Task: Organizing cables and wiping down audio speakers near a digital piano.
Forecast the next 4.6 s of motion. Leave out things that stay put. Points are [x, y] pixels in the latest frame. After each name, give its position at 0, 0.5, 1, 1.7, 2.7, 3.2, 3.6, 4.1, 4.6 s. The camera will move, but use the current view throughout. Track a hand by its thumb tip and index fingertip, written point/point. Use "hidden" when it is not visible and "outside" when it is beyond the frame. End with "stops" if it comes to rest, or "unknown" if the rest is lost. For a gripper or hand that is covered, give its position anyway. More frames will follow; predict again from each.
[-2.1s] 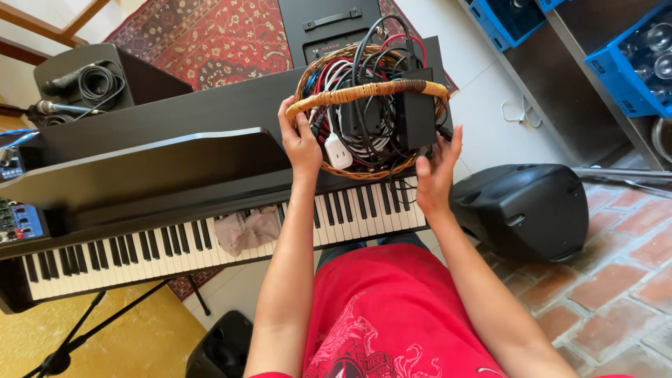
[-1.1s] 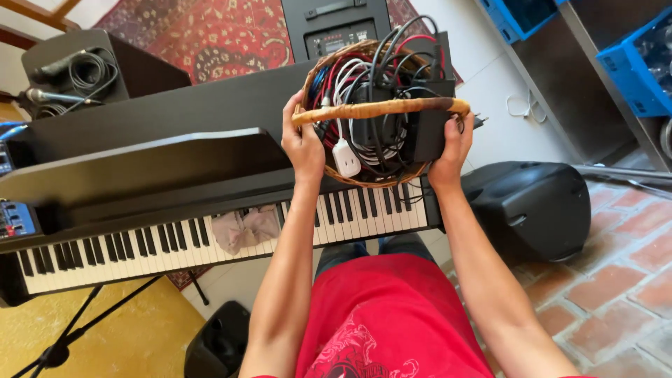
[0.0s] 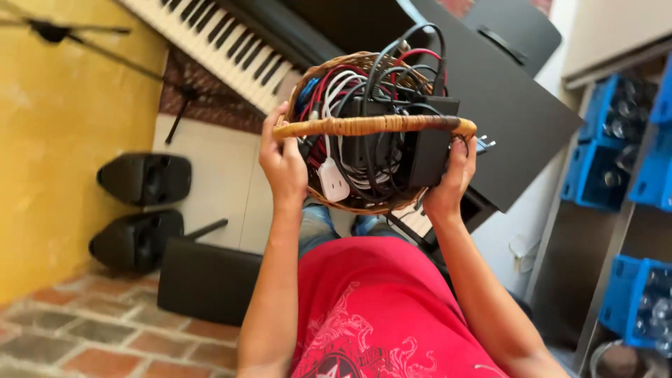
wicker basket of cables: [368, 136] [356, 222] [295, 267] [131, 157] [173, 154] [181, 154] [182, 154] [183, 152] [178, 151]
thin black cable: [407, 213] [395, 290] [343, 318] [185, 175] [205, 158] [214, 157] [215, 158] [219, 157] [213, 156]
left hand: [287, 126]/[285, 105] [271, 206]/[266, 188] [234, 240]/[228, 223] [134, 175]/[131, 169] [172, 174]/[168, 174] [181, 175]/[174, 174] [182, 174]/[176, 174] [187, 174]/[188, 174] [186, 175]/[188, 175]
right hand: [461, 141]/[455, 127] [454, 204]/[444, 191] [393, 247]/[389, 227] [190, 123]/[192, 114] [190, 125]/[189, 127] [195, 128]/[195, 128] [196, 131]/[194, 127] [191, 126]/[191, 124] [194, 131]/[196, 119]

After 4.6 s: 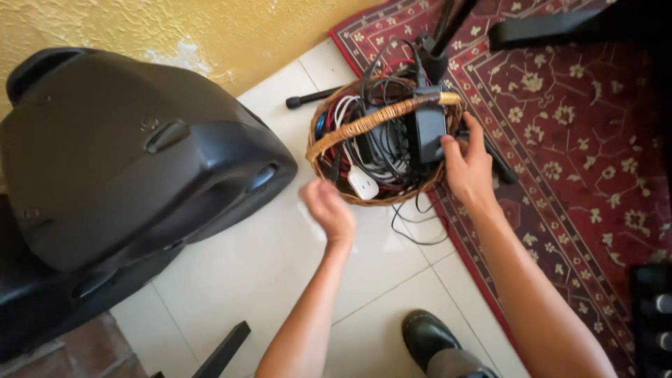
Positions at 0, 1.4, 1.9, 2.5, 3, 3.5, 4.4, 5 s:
wicker basket of cables: [380, 142] [381, 128] stops
thin black cable: [418, 224] [420, 235] [408, 180] [398, 103] stops
left hand: [325, 184]/[326, 183] [417, 174]/[415, 168] [393, 150]/[384, 125] [417, 185]/[412, 142] [378, 166]/[390, 155] [381, 166]/[386, 150] [386, 189]/[370, 186] [419, 169]/[398, 173]
right hand: [447, 139]/[468, 117] [449, 171]/[451, 153] [436, 132]/[435, 136] [417, 84]/[412, 76] [418, 150]/[424, 127] [424, 126]/[432, 113] [428, 164]/[426, 152] [439, 164]/[437, 152]

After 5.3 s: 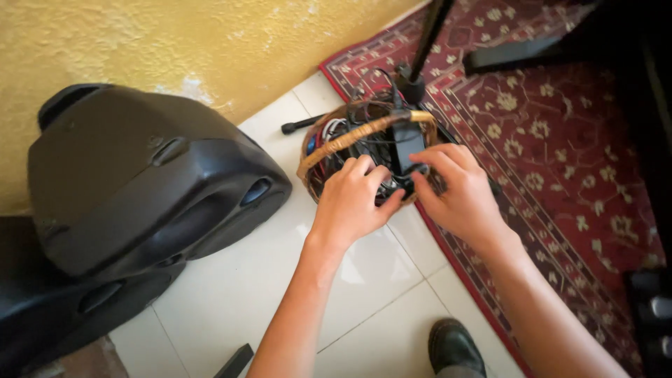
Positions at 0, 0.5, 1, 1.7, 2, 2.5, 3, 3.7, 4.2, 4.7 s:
left hand: [401, 195]/[386, 181] [394, 186]/[388, 176] [440, 152]/[424, 126] unknown
right hand: [419, 176]/[415, 158] [427, 179]/[425, 163] [491, 133]/[484, 56] unknown

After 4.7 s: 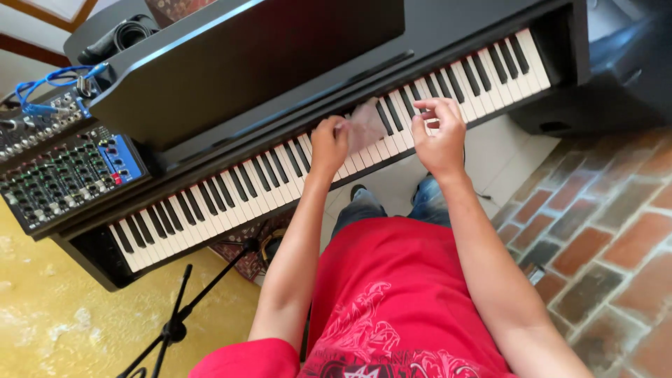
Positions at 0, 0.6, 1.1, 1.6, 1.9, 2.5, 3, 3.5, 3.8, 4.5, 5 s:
pale pink cloth: [363, 126] [484, 113] outside outside outside outside outside outside outside outside outside
left hand: [346, 125]/[345, 122] [470, 64]/[476, 78] [656, 67]/outside outside outside outside outside outside outside outside outside
right hand: [418, 118]/[416, 106] [484, 129]/[492, 115] outside outside outside outside outside outside outside outside outside

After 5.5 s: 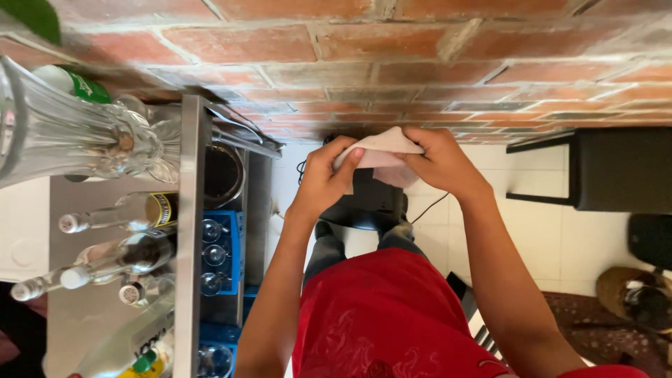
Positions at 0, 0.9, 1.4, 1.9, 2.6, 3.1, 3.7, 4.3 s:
pale pink cloth: [384, 153] [348, 212] [355, 196] [362, 184] [360, 172] [345, 171] [336, 188] [351, 191]
left hand: [361, 151]/[360, 148] [325, 195]/[323, 187] [334, 201]/[330, 193] [340, 198]/[341, 185] [333, 167]/[333, 158] [303, 176]/[303, 171] [306, 173]/[308, 168] [316, 192]/[313, 181]
right hand: [400, 155]/[400, 145] [385, 221]/[385, 207] [390, 213]/[388, 202] [369, 193]/[373, 191] [340, 171]/[351, 149] [326, 171]/[334, 154] [319, 197]/[320, 179] [347, 199]/[348, 183]

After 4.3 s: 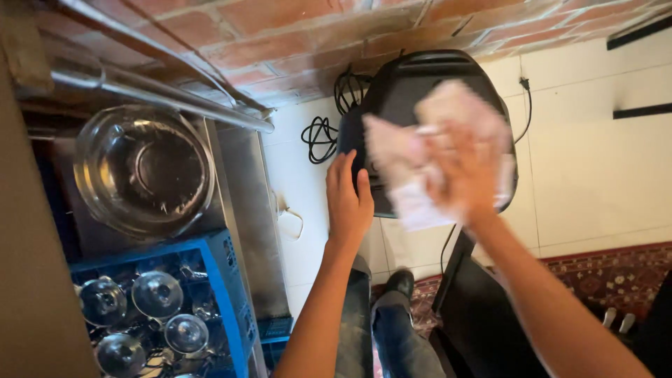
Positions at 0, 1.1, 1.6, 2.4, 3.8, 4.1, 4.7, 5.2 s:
pale pink cloth: [436, 155] [393, 165] [398, 189] [391, 181] [334, 162] [331, 161] [331, 155] [375, 177]
left hand: [363, 172]/[352, 152] [340, 187]/[345, 177] [346, 201]/[347, 185] [311, 200]/[300, 181] [333, 183]/[338, 161] [330, 178]/[336, 161] [330, 173]/[332, 156] [396, 201]/[408, 180]
right hand: [427, 176]/[426, 142] [428, 181]/[437, 148] [365, 209]/[361, 179] [358, 186]/[366, 156] [387, 161]/[387, 137] [389, 161]/[388, 138] [390, 161]/[390, 138] [448, 191]/[444, 185]

